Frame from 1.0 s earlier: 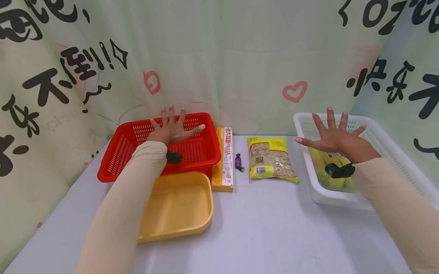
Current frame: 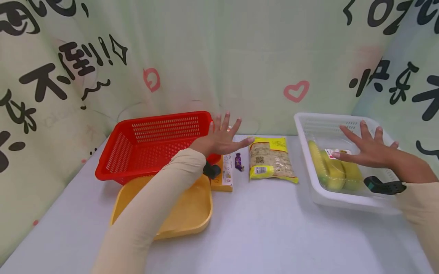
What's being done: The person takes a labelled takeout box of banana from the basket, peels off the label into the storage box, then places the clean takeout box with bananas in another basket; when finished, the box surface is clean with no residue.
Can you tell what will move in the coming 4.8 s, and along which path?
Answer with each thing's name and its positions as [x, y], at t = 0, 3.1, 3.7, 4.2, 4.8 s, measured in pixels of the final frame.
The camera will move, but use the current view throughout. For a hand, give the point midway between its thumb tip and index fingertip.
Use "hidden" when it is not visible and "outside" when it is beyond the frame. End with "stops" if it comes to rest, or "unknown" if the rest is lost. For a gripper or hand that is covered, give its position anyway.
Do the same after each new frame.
clear plastic box of bananas: [341, 164] hidden hidden hidden [347, 148]
white banana sticker label: [336, 154] hidden hidden hidden [353, 134]
left hand: [250, 129] [327, 174] [327, 173] [327, 172] [314, 152]

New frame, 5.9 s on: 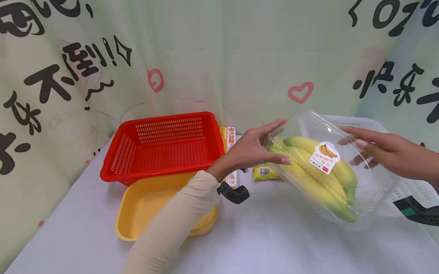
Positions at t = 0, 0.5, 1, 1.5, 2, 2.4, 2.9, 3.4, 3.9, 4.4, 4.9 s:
clear plastic box of bananas: [327, 170] [309, 178] [290, 187] [278, 201] [276, 217] [279, 229] [279, 233] stops
white banana sticker label: [325, 157] [306, 165] [287, 174] [276, 189] [275, 206] [279, 220] [278, 229] stops
left hand: [293, 139] [276, 148] [259, 159] [250, 174] [247, 192] [249, 208] [249, 219] stops
right hand: [347, 139] [328, 144] [309, 153] [297, 167] [294, 179] [292, 188] [289, 196] [292, 192] [282, 202] [275, 212] [277, 213]

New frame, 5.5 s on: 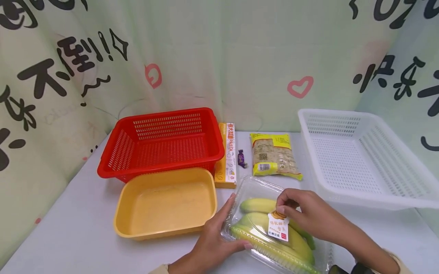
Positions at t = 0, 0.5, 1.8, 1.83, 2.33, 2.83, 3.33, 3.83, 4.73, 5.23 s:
white banana sticker label: [278, 225] [280, 224] [284, 226] [285, 226] [287, 227] [305, 228] [302, 209] [286, 206] [272, 192] [253, 190]
right hand: [282, 209] [286, 208] [295, 210] [294, 210] [296, 213] [307, 206] [308, 197] [296, 196] [282, 187] [264, 184]

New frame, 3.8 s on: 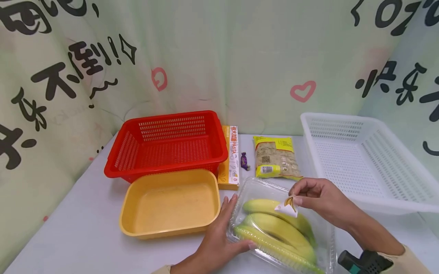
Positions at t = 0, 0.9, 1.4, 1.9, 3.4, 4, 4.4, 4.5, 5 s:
white banana sticker label: [288, 207] [276, 194] [259, 191] [236, 190] [191, 199] [192, 204] stops
left hand: [251, 216] [230, 202] [199, 197] [177, 195] [148, 206] stops
right hand: [298, 198] [284, 189] [266, 185] [245, 184] [198, 194] [199, 200] [199, 205] [200, 205] [201, 202]

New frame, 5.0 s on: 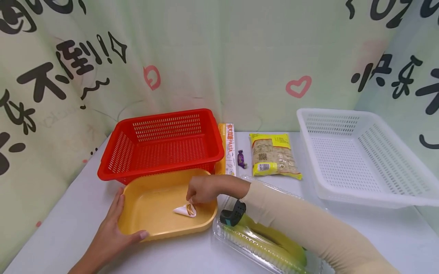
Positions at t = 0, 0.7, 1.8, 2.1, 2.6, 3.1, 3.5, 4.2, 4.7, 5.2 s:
clear plastic box of bananas: [267, 233] [267, 233] [267, 233] [267, 233] [267, 233] [267, 233] [267, 233] [276, 227] [276, 228] [280, 228]
left hand: [144, 208] [145, 208] [152, 198] [164, 200] [193, 199] [215, 202] [228, 205] [239, 212] [242, 212] [243, 214]
right hand: [197, 202] [197, 193] [236, 187] [248, 190] [267, 198] [285, 202] [304, 205] [312, 200] [313, 202] [318, 201]

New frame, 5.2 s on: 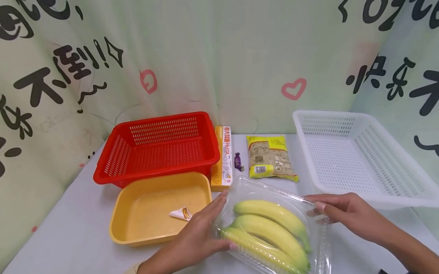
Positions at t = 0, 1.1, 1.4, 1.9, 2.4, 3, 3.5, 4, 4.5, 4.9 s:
clear plastic box of bananas: [272, 230] [245, 205] [231, 193] [211, 182] [200, 169] [185, 157] [172, 144] [170, 140] stops
left hand: [238, 216] [211, 190] [199, 180] [179, 169] [169, 163] [156, 157] [146, 145] [146, 139] [151, 138] [155, 143]
right hand: [313, 202] [296, 174] [284, 163] [261, 160] [247, 148] [229, 138] [220, 121] [211, 118] [205, 126] [203, 130]

